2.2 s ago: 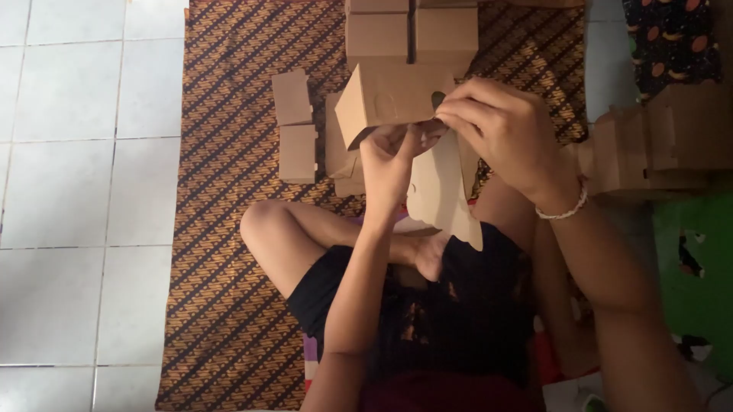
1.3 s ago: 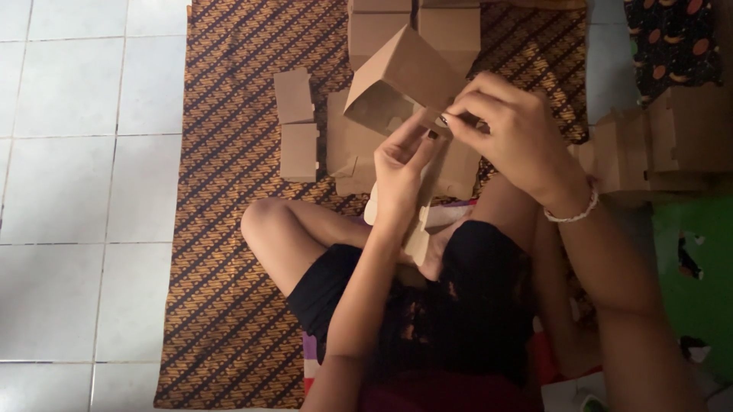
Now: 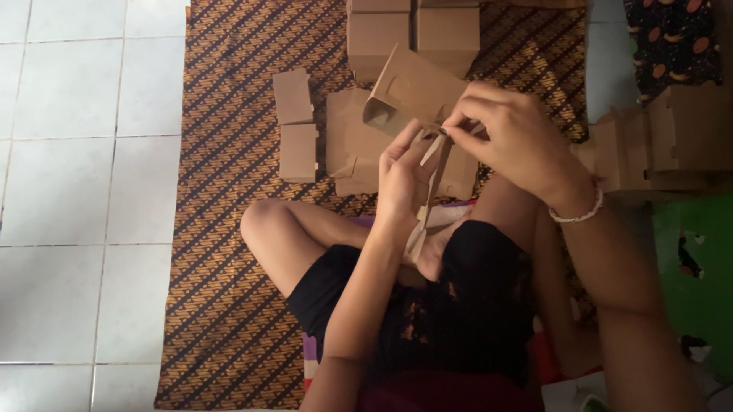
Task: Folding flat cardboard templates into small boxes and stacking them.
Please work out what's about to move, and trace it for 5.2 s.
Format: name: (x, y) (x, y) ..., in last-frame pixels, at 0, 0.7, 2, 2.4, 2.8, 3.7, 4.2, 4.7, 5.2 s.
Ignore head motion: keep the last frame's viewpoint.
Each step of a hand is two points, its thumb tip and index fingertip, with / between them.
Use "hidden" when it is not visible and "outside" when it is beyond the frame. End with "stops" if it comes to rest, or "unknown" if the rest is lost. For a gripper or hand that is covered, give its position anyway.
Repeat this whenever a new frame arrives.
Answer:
brown cardboard box with scalloped lid: (418, 111) (417, 114) (362, 108) (368, 109) (393, 125) (435, 146) (418, 133) (427, 162) (418, 161)
left hand: (425, 143)/(433, 117) (431, 146)/(446, 119) (383, 123)/(391, 118) (384, 116)/(385, 113) (398, 127)/(385, 114) (463, 172)/(456, 181) (457, 160)/(462, 173) (473, 145)/(487, 149) (461, 154)/(478, 163)
right hand: (453, 128)/(457, 125) (456, 144)/(465, 114) (429, 186)/(444, 172) (445, 162)/(452, 160) (459, 149)/(464, 149) (475, 136)/(483, 145) (486, 122)/(483, 114) (501, 127)/(490, 113) (487, 142)/(494, 144)

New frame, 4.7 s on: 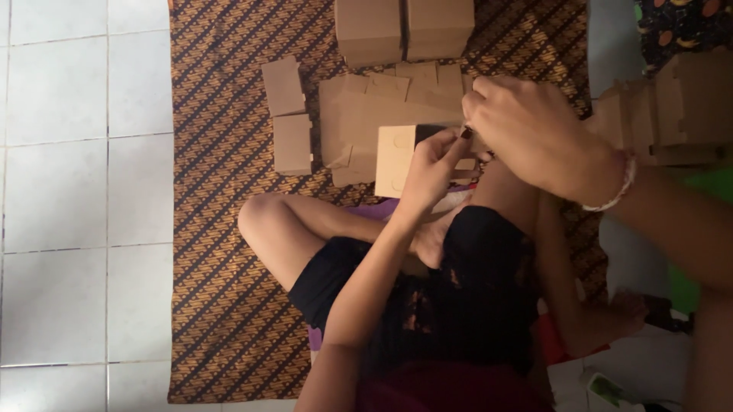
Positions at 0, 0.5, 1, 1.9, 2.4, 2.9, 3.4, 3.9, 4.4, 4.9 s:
brown cardboard box with scalloped lid: (419, 154) (410, 154) (409, 152) (401, 154) (406, 156) (406, 165) (408, 165) (400, 163) (401, 139) (413, 137)
left hand: (466, 135)/(481, 138) (454, 145)/(472, 152) (454, 146)/(467, 149) (449, 145)/(467, 157) (453, 151)/(469, 155) (458, 164)/(470, 161) (463, 164)/(476, 160) (457, 159)/(469, 155) (431, 147)/(448, 146) (440, 148)/(440, 156)
right hand: (494, 115)/(483, 100) (481, 131)/(488, 133) (477, 132)/(487, 130) (465, 148)/(480, 131) (477, 136)/(483, 130) (477, 145)/(474, 121) (483, 125)/(483, 125) (481, 134)/(485, 141) (471, 125)/(464, 130) (446, 170)/(462, 140)

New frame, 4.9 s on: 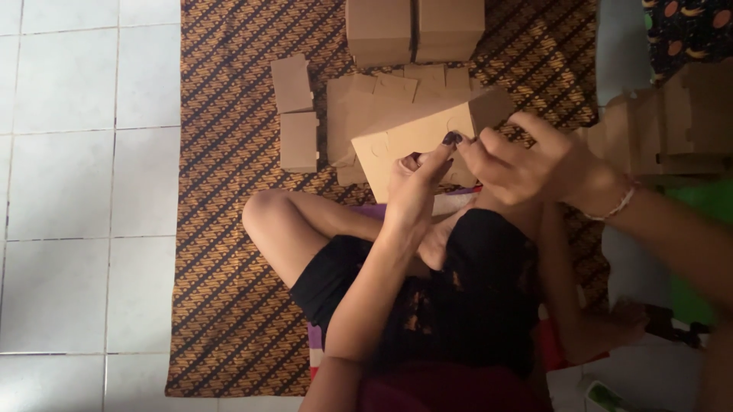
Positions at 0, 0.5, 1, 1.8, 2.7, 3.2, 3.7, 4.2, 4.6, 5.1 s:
brown cardboard box with scalloped lid: (421, 137) (415, 123) (440, 118) (448, 134) (438, 125) (421, 121) (416, 118) (420, 124) stops
left hand: (447, 148)/(447, 157) (418, 136)/(427, 135) (389, 140)/(398, 129) (405, 139)/(425, 107) (443, 120)/(433, 114) (428, 114)/(428, 114) (429, 126)/(435, 111) (435, 127)/(438, 111) (445, 127)/(446, 111) (448, 132)/(450, 114)
right hand: (455, 170)/(471, 141) (485, 118)/(496, 92) (513, 111)/(523, 45) (511, 74)/(513, 71) (490, 68)/(485, 71) (480, 80)/(475, 79) (464, 94)/(470, 96) (465, 101)/(471, 102) (476, 102)/(479, 102) (477, 106)/(476, 105)

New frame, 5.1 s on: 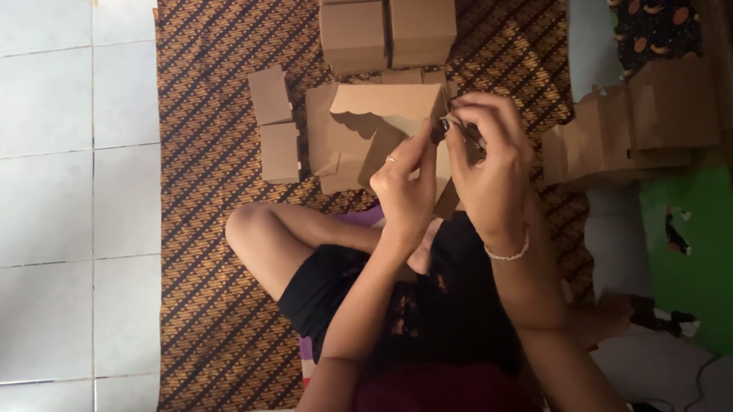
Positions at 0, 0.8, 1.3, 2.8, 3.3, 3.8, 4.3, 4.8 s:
brown cardboard box with scalloped lid: (403, 135) (398, 138) (394, 136) (396, 128) (409, 146) (418, 122) (411, 139) (394, 161)
left hand: (427, 140)/(428, 122) (429, 148)/(428, 123) (421, 140)/(419, 127) (397, 141)/(393, 122) (393, 159)/(378, 114) (323, 185)/(337, 152) (343, 171)/(370, 157) (352, 160)/(382, 155)
right hand: (451, 115)/(450, 113) (448, 115)/(449, 124) (447, 125)/(448, 127) (419, 184)/(401, 150) (441, 147)/(507, 86) (488, 125)/(575, 79) (455, 155)/(519, 94) (458, 188)/(469, 159)

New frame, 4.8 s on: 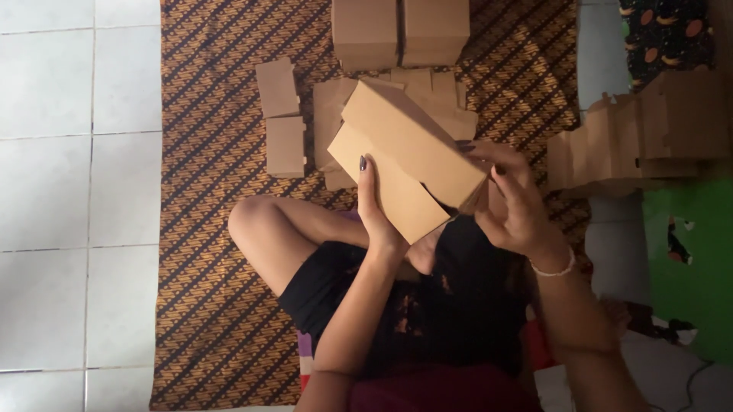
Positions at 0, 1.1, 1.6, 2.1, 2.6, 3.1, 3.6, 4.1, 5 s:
brown cardboard box with scalloped lid: (407, 158) (406, 157) (416, 177) (425, 173) (427, 156) (427, 158) (398, 152) (399, 118) outside
left hand: (363, 155)/(392, 151) (337, 185)/(355, 158) (371, 168)/(367, 111) (373, 173)/(383, 122) (375, 168)/(352, 99) (379, 177)/(356, 108) (355, 184)/(327, 122) (338, 167)/(319, 138) (372, 205)/(370, 203)
right hand: (470, 188)/(489, 160) (427, 213)/(441, 198) (440, 221)/(441, 220) (427, 239)/(474, 209) (490, 200)/(511, 134) (480, 194)/(495, 139) (449, 193)/(456, 156) (452, 148)/(455, 155) outside

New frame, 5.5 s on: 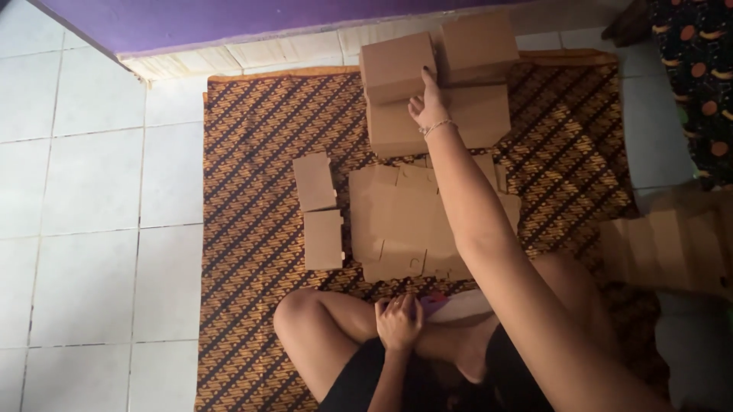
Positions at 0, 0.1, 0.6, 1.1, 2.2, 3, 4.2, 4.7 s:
flat brown cardboard template: (424, 221) (424, 221) (424, 221) (424, 221) (432, 212) (444, 224) (501, 369) outside
left hand: (414, 301)/(412, 297) (414, 301)/(413, 299) (416, 300)/(414, 297) (416, 300)/(414, 298) (419, 306)/(414, 306) (418, 302)/(417, 297) (506, 288)/(498, 257) (469, 332)/(519, 310)
right hand: (426, 68)/(424, 85) (427, 69)/(424, 85) (427, 69)/(423, 83) (418, 80)/(432, 93) (479, 246)/(498, 235) (503, 230)/(517, 214) (512, 317)/(516, 270) (545, 267)/(557, 255)

